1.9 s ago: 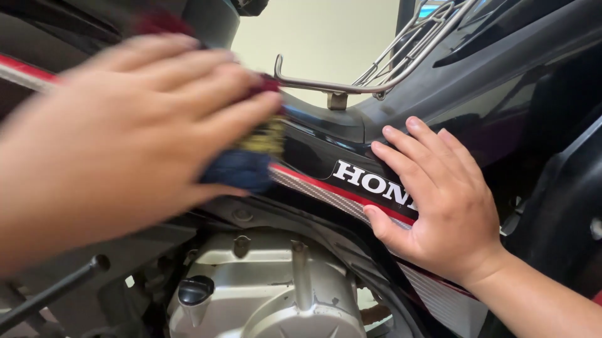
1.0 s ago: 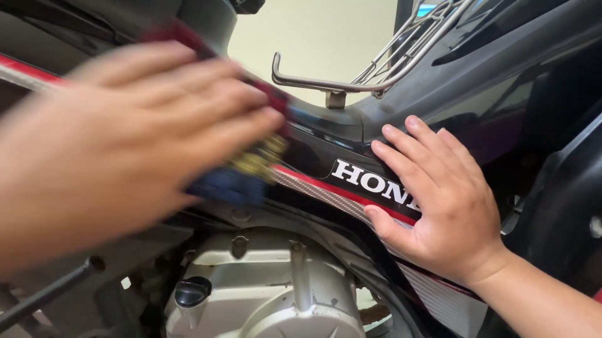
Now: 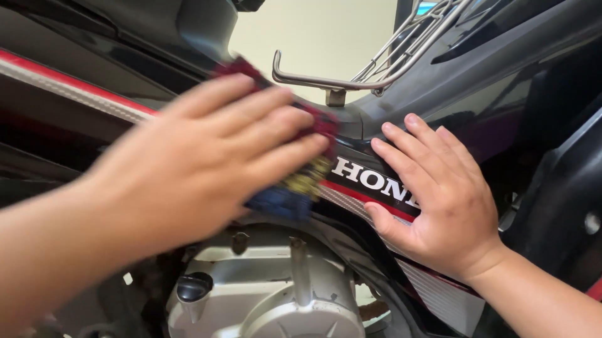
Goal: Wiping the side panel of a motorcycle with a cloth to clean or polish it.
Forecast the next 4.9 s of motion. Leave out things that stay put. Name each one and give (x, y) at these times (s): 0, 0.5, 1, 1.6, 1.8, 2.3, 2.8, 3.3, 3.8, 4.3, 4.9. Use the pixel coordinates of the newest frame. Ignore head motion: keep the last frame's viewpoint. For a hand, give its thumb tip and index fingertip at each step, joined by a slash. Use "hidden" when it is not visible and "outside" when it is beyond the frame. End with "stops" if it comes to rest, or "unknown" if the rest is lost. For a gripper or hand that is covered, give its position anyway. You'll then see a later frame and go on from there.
red, yellow and blue cloth: (263, 141) (290, 132) (306, 141) (279, 142) (164, 94) (197, 91) (216, 100) (217, 112) (262, 112) (297, 150) (272, 123)
left hand: (249, 178)/(319, 141) (302, 202)/(337, 116) (311, 203)/(352, 127) (262, 184)/(337, 143) (196, 174)/(241, 96) (238, 167)/(270, 97) (225, 167)/(281, 104) (225, 166)/(283, 114) (288, 183)/(311, 104) (271, 183)/(346, 152) (280, 190)/(325, 113)

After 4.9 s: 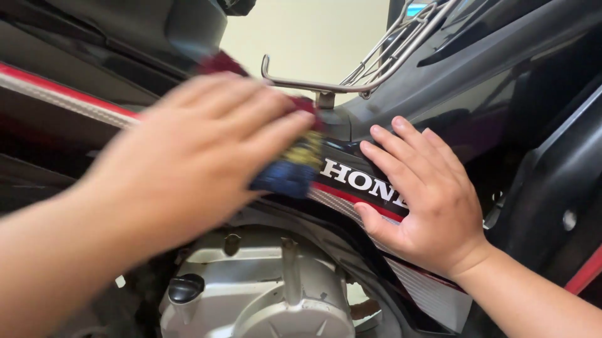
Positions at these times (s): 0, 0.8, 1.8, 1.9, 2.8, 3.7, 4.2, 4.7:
red, yellow and blue cloth: (256, 129) (210, 107) (233, 123) (208, 111) (254, 133) (301, 140) (289, 160) (292, 134)
left hand: (265, 194)/(307, 119) (237, 173)/(276, 105) (245, 172)/(296, 119) (240, 174)/(272, 107) (255, 179)/(309, 128) (307, 204)/(342, 128) (275, 205)/(341, 169) (301, 201)/(333, 119)

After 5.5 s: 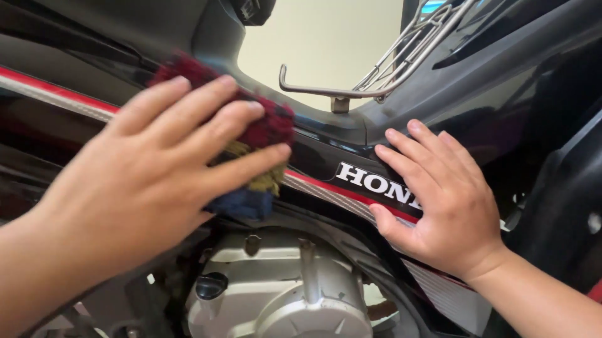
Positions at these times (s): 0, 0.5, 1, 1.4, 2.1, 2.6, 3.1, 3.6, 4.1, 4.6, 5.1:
red, yellow and blue cloth: (221, 138) (244, 113) (231, 117) (276, 153) (204, 96) (217, 122) (242, 108) (257, 140) (275, 134) (291, 132) (297, 150)
left hand: (211, 190)/(290, 152) (277, 177)/(299, 111) (237, 176)/(288, 119) (257, 185)/(322, 152) (232, 172)/(263, 97) (210, 168)/(280, 133) (259, 179)/(294, 105) (236, 181)/(315, 147) (268, 179)/(324, 124) (299, 179)/(332, 121) (286, 188)/(345, 141)

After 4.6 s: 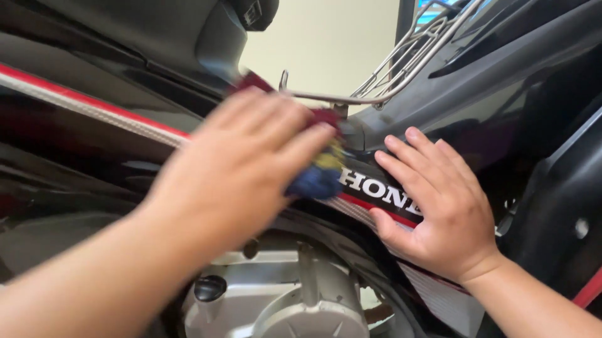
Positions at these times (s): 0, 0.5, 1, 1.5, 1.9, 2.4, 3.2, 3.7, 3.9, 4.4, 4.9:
red, yellow and blue cloth: (287, 139) (292, 156) (308, 143) (306, 168) (266, 138) (257, 120) (280, 147) (294, 160) (213, 122) (245, 113) (276, 153)
left hand: (294, 184)/(327, 128) (282, 194)/(339, 148) (317, 192)/(343, 130) (283, 207)/(353, 179) (261, 175)/(317, 133) (279, 181)/(308, 118) (270, 190)/(329, 139) (280, 204)/(342, 154) (233, 197)/(276, 120) (264, 182)/(299, 114) (242, 180)/(325, 182)

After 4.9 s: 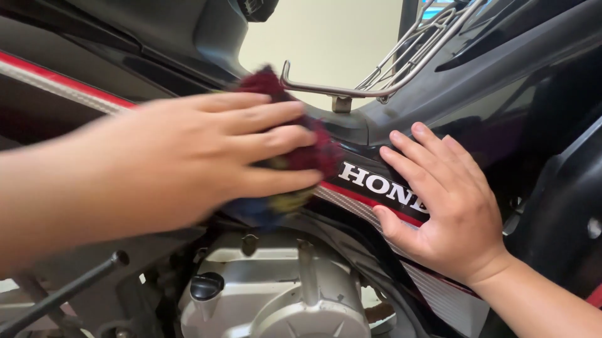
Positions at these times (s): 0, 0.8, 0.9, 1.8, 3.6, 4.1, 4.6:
red, yellow and blue cloth: (268, 148) (245, 115) (309, 135) (223, 114) (243, 126) (313, 156) (310, 151)
left hand: (234, 176)/(319, 179) (266, 172)/(292, 111) (316, 179)/(346, 126) (206, 163)/(276, 125) (247, 194)/(300, 125) (310, 193)/(364, 150) (316, 196)/(358, 141)

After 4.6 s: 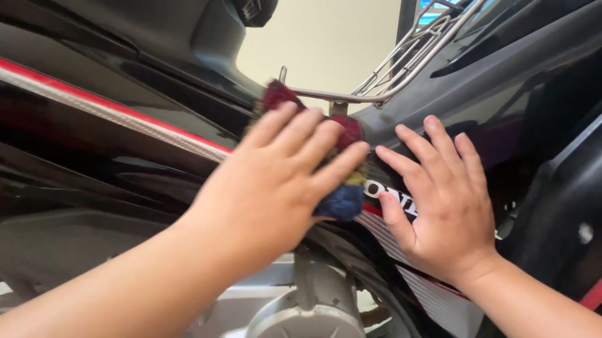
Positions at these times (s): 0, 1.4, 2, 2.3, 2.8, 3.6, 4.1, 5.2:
red, yellow and blue cloth: (310, 152) (214, 110) (281, 124) (249, 125) (268, 144) (262, 151) (225, 126) (232, 119)
left hand: (316, 196)/(358, 143) (225, 180)/(283, 114) (298, 181)/(328, 120) (225, 173)/(302, 135) (249, 185)/(318, 149) (230, 205)/(318, 173) (213, 179)/(292, 138) (268, 189)/(293, 105)

